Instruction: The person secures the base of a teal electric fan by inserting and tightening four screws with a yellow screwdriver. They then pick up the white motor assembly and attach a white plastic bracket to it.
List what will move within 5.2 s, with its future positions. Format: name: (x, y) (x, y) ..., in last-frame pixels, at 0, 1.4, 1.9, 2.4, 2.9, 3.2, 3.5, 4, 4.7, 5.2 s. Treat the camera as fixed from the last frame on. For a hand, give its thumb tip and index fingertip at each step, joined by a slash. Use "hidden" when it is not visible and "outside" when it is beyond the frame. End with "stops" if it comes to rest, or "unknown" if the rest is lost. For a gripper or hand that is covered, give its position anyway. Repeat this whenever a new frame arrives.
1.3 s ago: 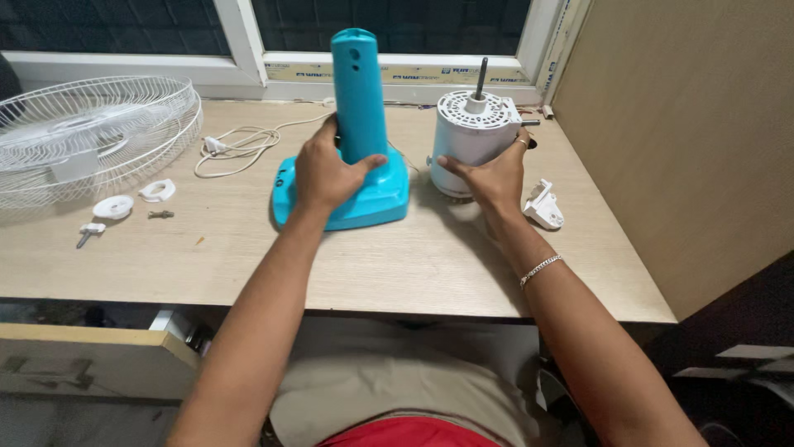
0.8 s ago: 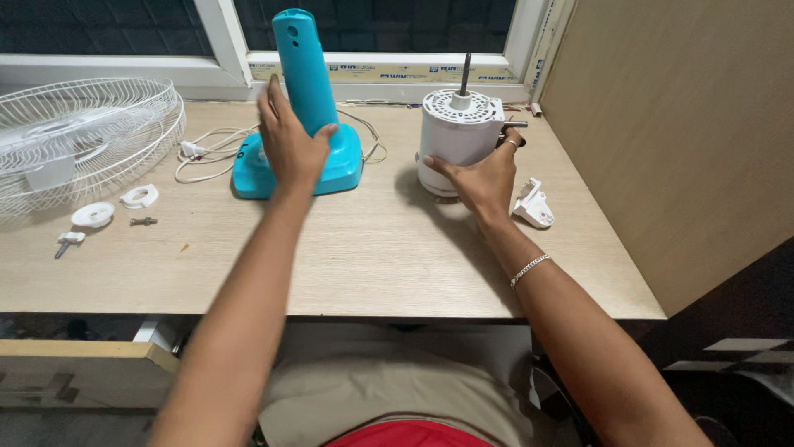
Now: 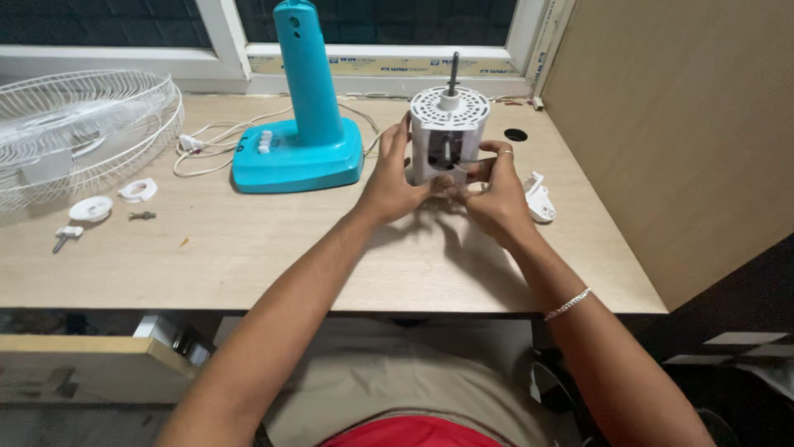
white plastic bracket: (538, 200) (513, 134) (493, 137) (459, 152) (397, 165) (403, 175) (407, 177) (410, 181) (396, 178) (398, 180)
left hand: (448, 187)/(408, 112) (436, 169)/(417, 140) (422, 166)/(412, 164) (431, 186)/(423, 156) (366, 147)/(409, 161) (384, 154)/(398, 169) (390, 158)/(400, 176) (396, 166)/(405, 183) (386, 174)/(389, 188) (389, 178)/(392, 189)
right hand: (448, 193)/(480, 147) (502, 158)/(527, 113) (484, 161)/(496, 116) (450, 183)/(465, 136) (461, 158)/(466, 136) (471, 163)/(494, 114) (457, 175)/(479, 124) (460, 173)/(469, 133) stops

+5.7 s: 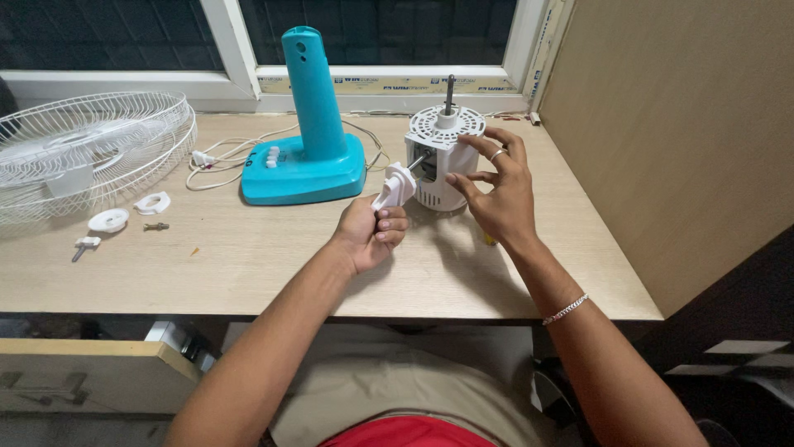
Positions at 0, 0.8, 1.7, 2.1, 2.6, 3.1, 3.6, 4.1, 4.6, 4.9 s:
white fan motor assembly: (444, 156) (434, 155) (447, 154) (434, 155) (423, 157) (441, 164) (441, 173) (438, 177) (449, 176) (447, 177)
white plastic bracket: (395, 187) (395, 191) (401, 189) (398, 193) (395, 195) (408, 201) (400, 190) (396, 181) (404, 164) (397, 159)
left hand: (390, 197)/(390, 201) (388, 196)/(394, 201) (384, 179)/(398, 200) (385, 185)/(401, 200) (375, 178)/(396, 193) (390, 177)/(404, 194) (394, 168)/(384, 172) (427, 181)/(392, 157) (417, 193)/(394, 144) (402, 180)/(386, 166)
right hand: (448, 179)/(459, 140) (440, 180)/(449, 142) (449, 171)/(462, 140) (440, 175)/(449, 146) (431, 189)/(441, 156) (431, 204)/(450, 157) (431, 199)/(453, 149) (428, 199)/(453, 151) (437, 204)/(479, 128) (429, 211)/(478, 129)

